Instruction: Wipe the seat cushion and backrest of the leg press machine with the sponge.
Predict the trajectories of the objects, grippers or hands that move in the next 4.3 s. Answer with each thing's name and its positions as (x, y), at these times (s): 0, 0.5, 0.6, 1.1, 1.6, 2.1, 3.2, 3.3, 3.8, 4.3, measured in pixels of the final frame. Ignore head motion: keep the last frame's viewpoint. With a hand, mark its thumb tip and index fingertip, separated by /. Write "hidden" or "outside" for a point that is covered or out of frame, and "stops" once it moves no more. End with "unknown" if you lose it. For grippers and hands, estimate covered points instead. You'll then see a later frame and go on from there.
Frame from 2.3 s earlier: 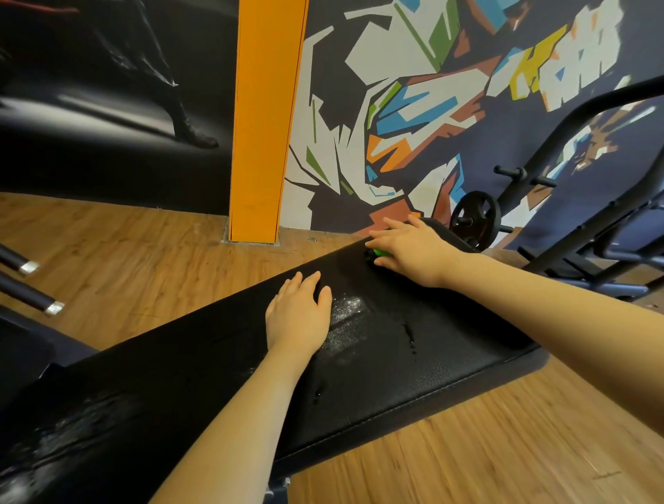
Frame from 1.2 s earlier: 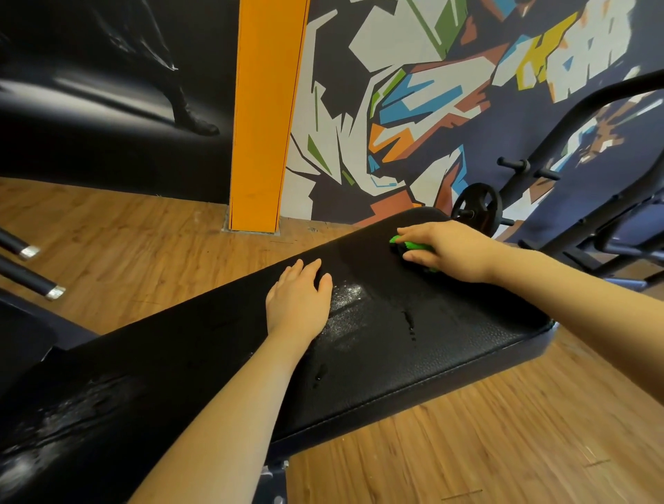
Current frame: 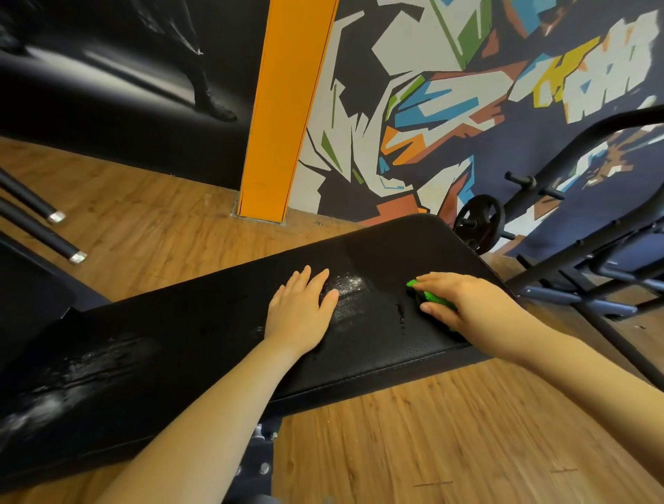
green sponge: (431, 296) (420, 278) (419, 277) (432, 313) (403, 287) (407, 303) (377, 284) (370, 274) (388, 323) (361, 277)
right hand: (419, 301)/(405, 278) (406, 285)/(397, 263) (405, 282)/(397, 259) (410, 323)/(409, 291) (382, 289)/(383, 265) (382, 308)/(384, 274) (359, 289)/(371, 252) (353, 280)/(362, 246) (366, 326)/(360, 292) (346, 283)/(349, 255)

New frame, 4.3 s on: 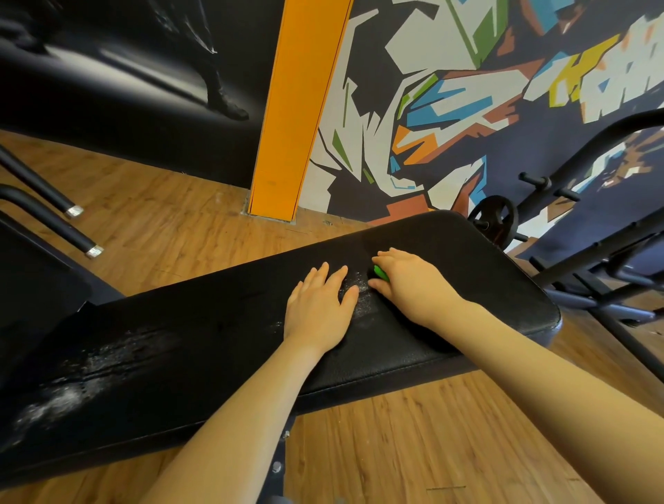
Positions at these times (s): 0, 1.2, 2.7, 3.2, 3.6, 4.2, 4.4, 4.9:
green sponge: (382, 273) (387, 261) (353, 238) (355, 251) (366, 244) (361, 257) (360, 248) (361, 276)
left hand: (353, 283)/(342, 259) (348, 276)/(342, 258) (366, 229)/(360, 220) (369, 242)/(364, 229) (375, 233)/(380, 220) (369, 247)/(376, 232) (369, 235)/(372, 224) (368, 263)/(379, 246)
right hand: (367, 278)/(369, 250) (383, 271)/(380, 228) (394, 244)/(384, 231) stops

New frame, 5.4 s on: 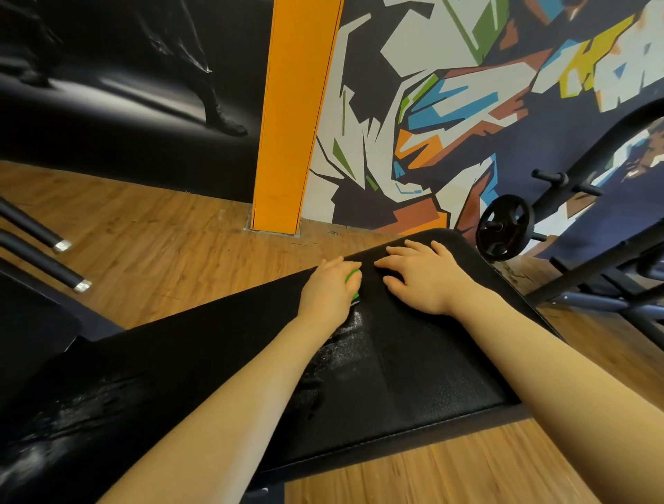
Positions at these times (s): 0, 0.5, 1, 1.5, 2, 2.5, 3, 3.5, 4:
green sponge: (352, 287) (354, 320) (352, 295) (359, 319) (364, 343) (362, 318) (357, 358) (315, 276) (312, 300)
left hand: (357, 272)/(360, 257) (360, 309)/(365, 283) (361, 282)/(359, 265) (368, 306)/(366, 279) (373, 330)/(382, 302) (369, 305)/(368, 281) (367, 344)/(374, 312) (321, 263)/(318, 252) (320, 290)/(324, 272)
right hand: (382, 273)/(371, 257) (382, 275)/(370, 257) (382, 275)/(370, 258) (381, 276)/(370, 257) (383, 278)/(370, 259) (381, 278)/(370, 259) (382, 278)/(370, 260) (360, 291)/(350, 272) (360, 291)/(350, 272)

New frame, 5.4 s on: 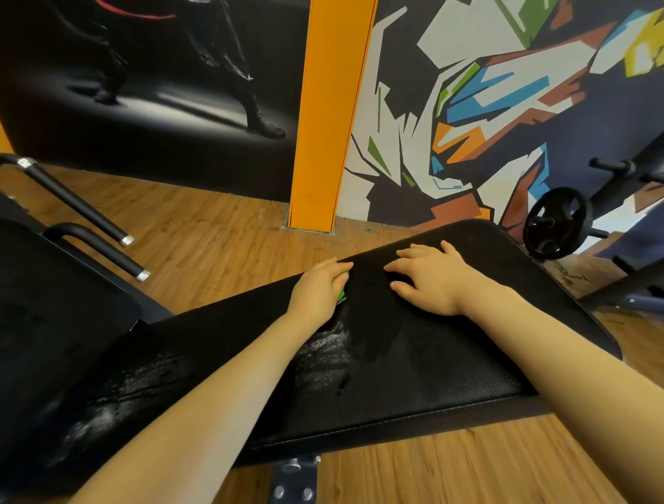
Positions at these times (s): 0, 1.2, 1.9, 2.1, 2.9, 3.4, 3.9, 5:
green sponge: (339, 291) (338, 338) (343, 338) (338, 352) (334, 351) (382, 353) (362, 352) (325, 362)
left hand: (344, 272)/(351, 258) (342, 325)/(351, 301) (345, 321)/(351, 297) (341, 335)/(348, 309) (338, 337)/(345, 311) (381, 329)/(386, 305) (367, 341)/(374, 313) (342, 362)/(347, 337)
right hand: (389, 280)/(380, 262) (391, 280)/(382, 262) (390, 281)/(382, 264) (395, 283)/(386, 266) (413, 293)/(401, 276) stops

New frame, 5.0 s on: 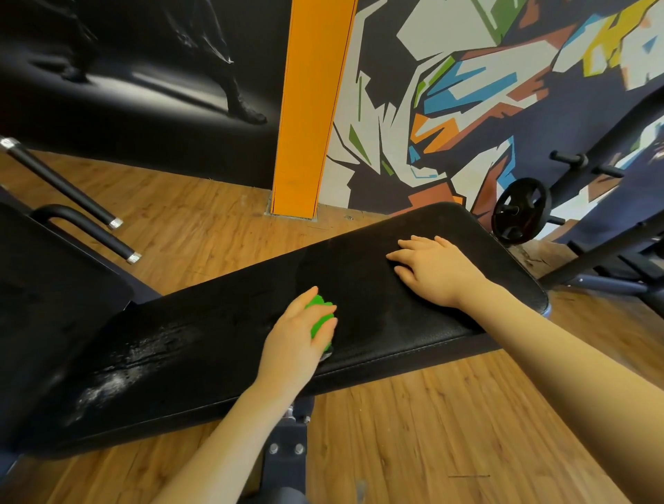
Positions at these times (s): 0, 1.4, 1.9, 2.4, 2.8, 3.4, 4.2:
green sponge: (321, 321) (377, 316) (305, 333) (289, 288) (299, 256) (299, 282) (299, 267)
left hand: (335, 320)/(339, 301) (389, 316)/(389, 300) (317, 338)/(318, 318) (295, 280)/(299, 267) (303, 241)/(303, 234) (306, 273)/(311, 257) (304, 259)/(306, 245)
right hand: (394, 263)/(384, 250) (395, 264)/(385, 251) (395, 264)/(384, 252) (339, 280)/(338, 261) (329, 277)/(325, 257) stops

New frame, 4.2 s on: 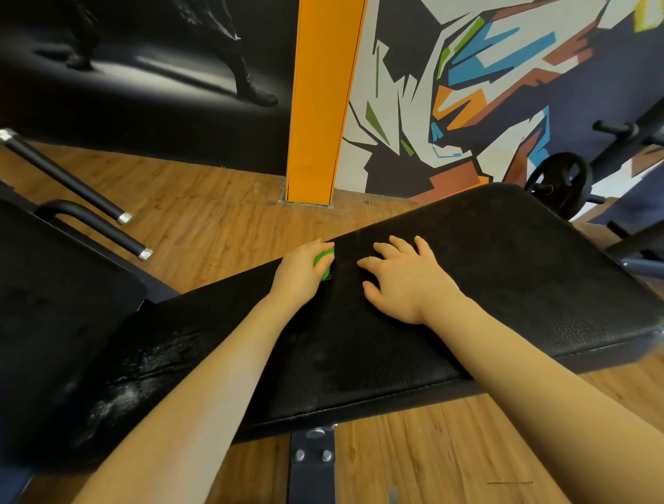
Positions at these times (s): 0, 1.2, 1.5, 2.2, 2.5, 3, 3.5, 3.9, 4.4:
green sponge: (324, 264) (310, 321) (308, 284) (298, 310) (294, 264) (293, 279) (283, 325) (324, 301) (323, 371)
left hand: (330, 255)/(331, 238) (317, 316)/(325, 288) (313, 274)/(317, 256) (305, 303)/(310, 279) (303, 256)/(299, 243) (299, 272)/(301, 256) (290, 316)/(294, 295) (329, 287)/(332, 267) (334, 361)/(338, 326)
right hand: (362, 278)/(356, 255) (361, 278)/(355, 255) (361, 278)/(355, 255) (351, 282)/(347, 258) (350, 283)/(346, 258) (350, 283)/(345, 258) (355, 286)/(349, 263) (362, 291)/(352, 273) (362, 294)/(348, 275)

